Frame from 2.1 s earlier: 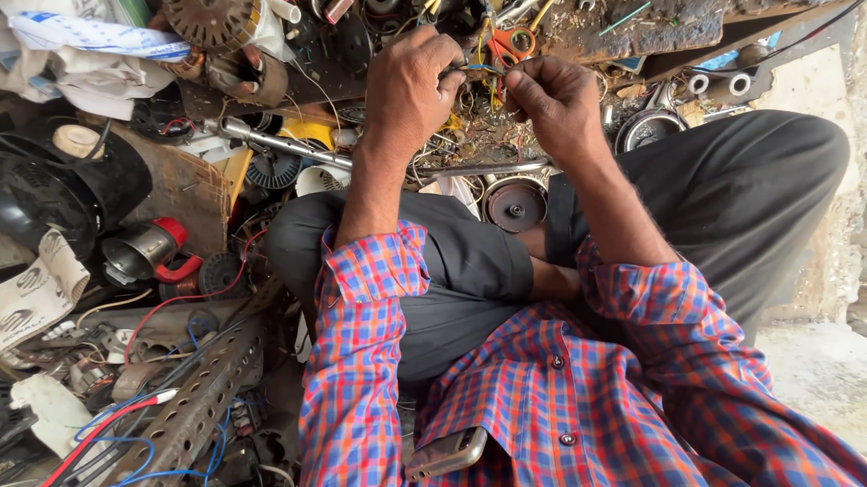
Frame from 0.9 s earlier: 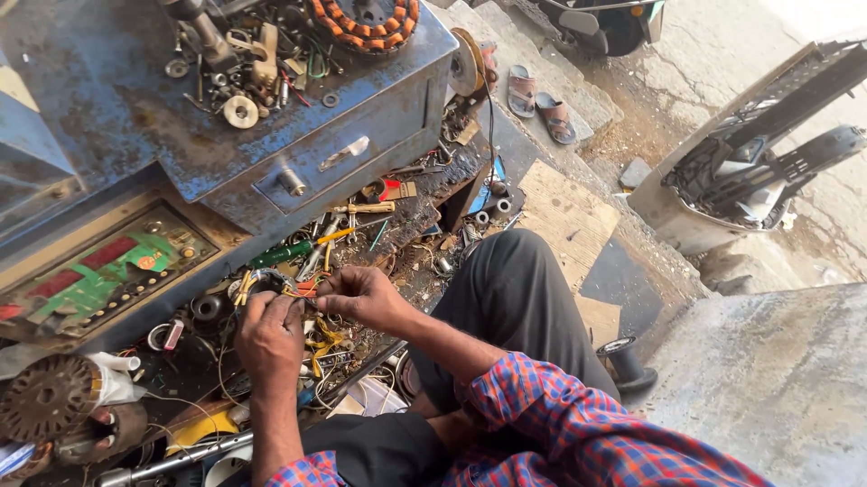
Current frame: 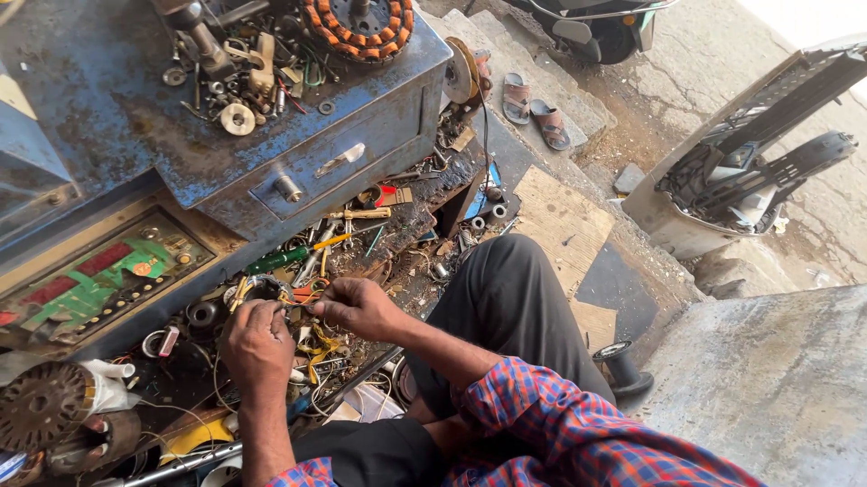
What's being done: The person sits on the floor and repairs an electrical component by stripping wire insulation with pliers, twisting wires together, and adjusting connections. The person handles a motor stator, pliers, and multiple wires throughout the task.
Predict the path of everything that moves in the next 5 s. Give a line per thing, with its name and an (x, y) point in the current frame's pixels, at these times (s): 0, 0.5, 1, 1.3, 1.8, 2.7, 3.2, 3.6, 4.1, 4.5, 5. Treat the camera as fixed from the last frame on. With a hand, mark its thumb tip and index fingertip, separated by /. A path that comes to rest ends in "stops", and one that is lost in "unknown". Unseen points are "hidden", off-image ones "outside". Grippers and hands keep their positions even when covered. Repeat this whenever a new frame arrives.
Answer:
bunch of thin yellow, red and blue wires: (298, 306) (308, 305) (306, 303) (316, 309) (319, 306) (312, 311) (310, 312) (324, 315) stops
left hand: (278, 311)/(276, 303) (293, 317)/(291, 305) (288, 309)/(284, 298) (313, 314)/(310, 296) (311, 315)/(310, 303) (307, 318)/(305, 307) (304, 319)/(304, 305) (303, 317)/(308, 300) (313, 317)/(312, 306) stops

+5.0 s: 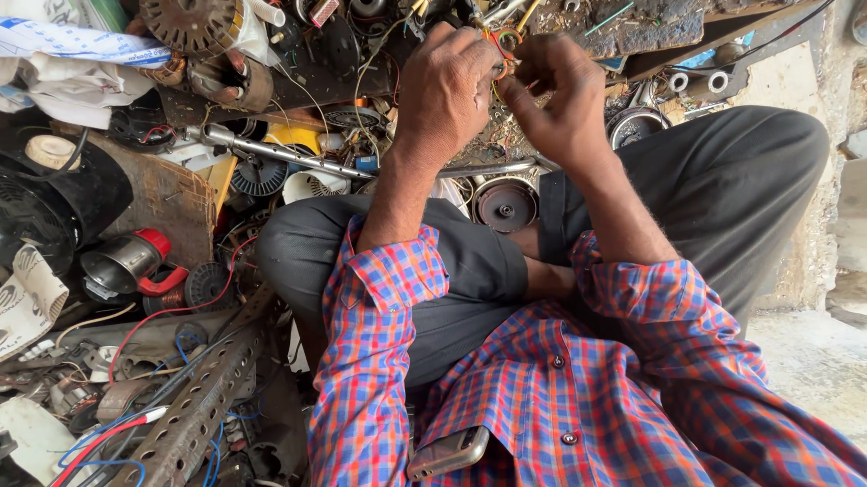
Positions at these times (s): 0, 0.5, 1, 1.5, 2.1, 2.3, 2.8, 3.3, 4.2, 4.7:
left hand: (487, 68)/(493, 62) (493, 75)/(496, 63) (494, 74)/(497, 62) (496, 69)/(496, 63) (496, 76)/(499, 64) (492, 77)/(496, 67) (494, 74)/(496, 65) (499, 79)/(493, 71) stops
right hand: (514, 80)/(523, 70) (512, 67)/(512, 83) (505, 76)/(519, 70) (540, 52)/(528, 89) (500, 80)/(515, 73) (504, 79)/(515, 83) (503, 81)/(512, 82) (509, 77)/(517, 74) (502, 75)/(508, 78) (513, 66)/(509, 74)

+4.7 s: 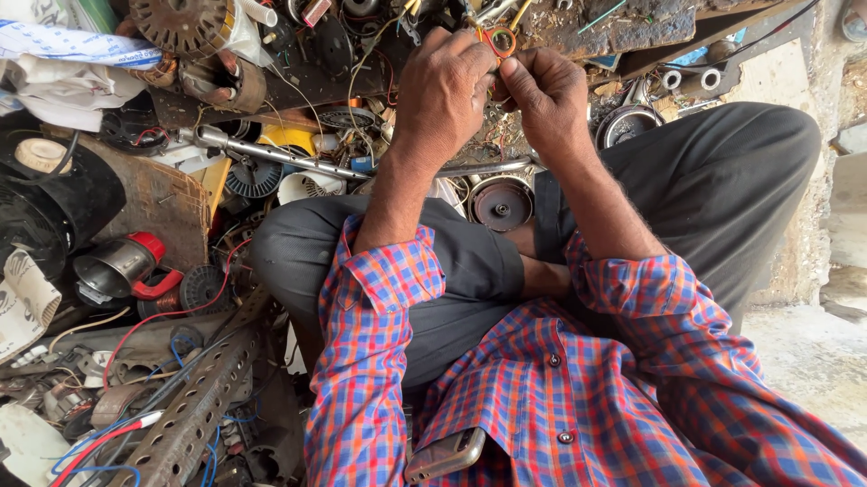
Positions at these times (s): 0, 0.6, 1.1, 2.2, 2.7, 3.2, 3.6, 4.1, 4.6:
left hand: (492, 80)/(488, 67) (493, 77)/(489, 65) (493, 74)/(484, 62) (496, 66)/(487, 65) (494, 72)/(484, 62) (495, 63)/(485, 58) (490, 66)/(489, 49) (487, 73)/(492, 46) (478, 54)/(476, 39)
right hand: (506, 64)/(502, 73) (518, 52)/(515, 57) (499, 70)/(508, 65) (529, 51)/(510, 70) (517, 58)/(508, 68) (512, 60)/(521, 36) (494, 79)/(500, 70) (500, 75)/(504, 68) (492, 91)/(496, 66)

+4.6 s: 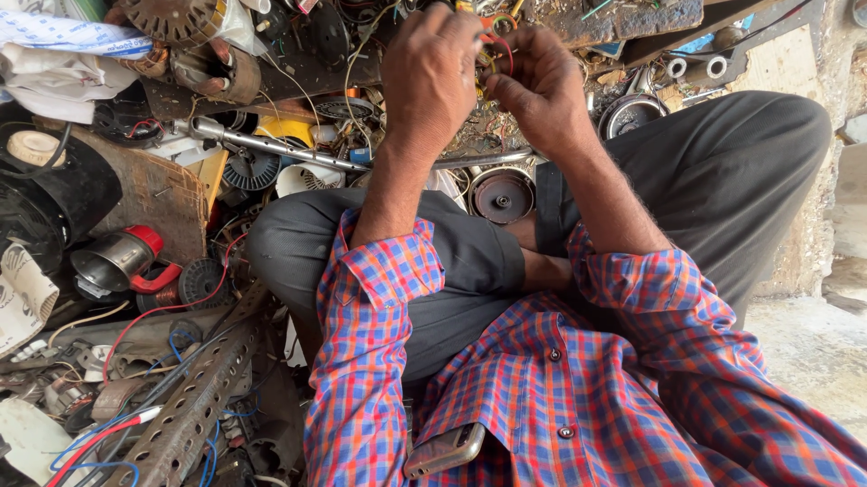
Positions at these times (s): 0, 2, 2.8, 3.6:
bunch of thin yellow, red and blue wires: (497, 54) (489, 66) (508, 70) (479, 74)
right hand: (493, 79)/(497, 53) (512, 64)/(517, 57) (501, 68)/(517, 65) (490, 80)/(496, 63)

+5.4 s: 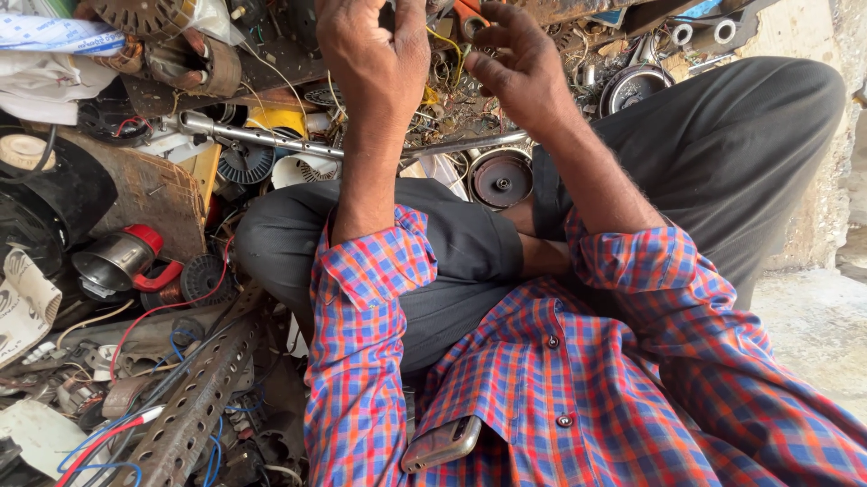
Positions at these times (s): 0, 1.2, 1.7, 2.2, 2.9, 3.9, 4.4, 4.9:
bunch of thin yellow, red and blue wires: (444, 46) (488, 48) (495, 40) (493, 45) (503, 28) (499, 27) (503, 26) (495, 32)
left hand: outside/(408, 3) (492, 15)/outside (470, 4)/outside (480, 14)/outside (487, 15)/(490, 4) (503, 32)/(500, 12) (489, 15)/(489, 3) (501, 37)/(499, 15)
right hand: (471, 59)/(489, 4) (491, 62)/(493, 47) (532, 42)/(538, 32) (517, 44)/(515, 33) (536, 17)/(530, 15) (530, 27)/(526, 19) (526, 36)/(521, 25) (521, 38)/(518, 42)

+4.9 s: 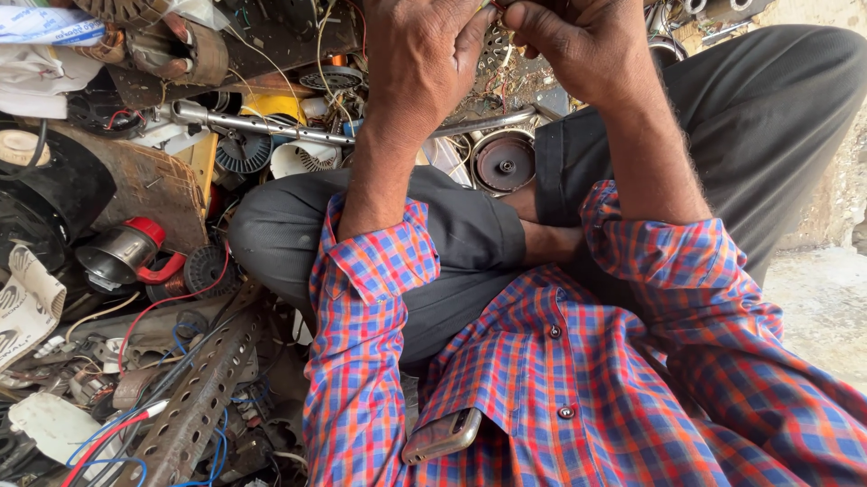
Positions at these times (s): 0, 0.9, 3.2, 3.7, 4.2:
bunch of thin yellow, red and blue wires: (490, 5) hidden (468, 22) (472, 25) (477, 25)
left hand: (496, 12)/outside outside/(437, 16) (499, 2)/(477, 13) (506, 16)/(497, 1) (506, 25)/(500, 5)
right hand: (518, 12)/(516, 16) outside unknown

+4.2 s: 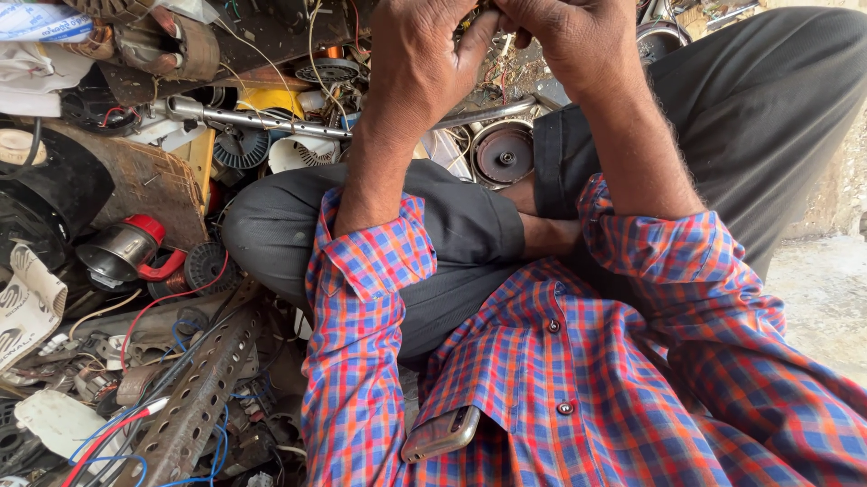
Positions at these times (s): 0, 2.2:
right hand: outside (498, 22)/(498, 21)

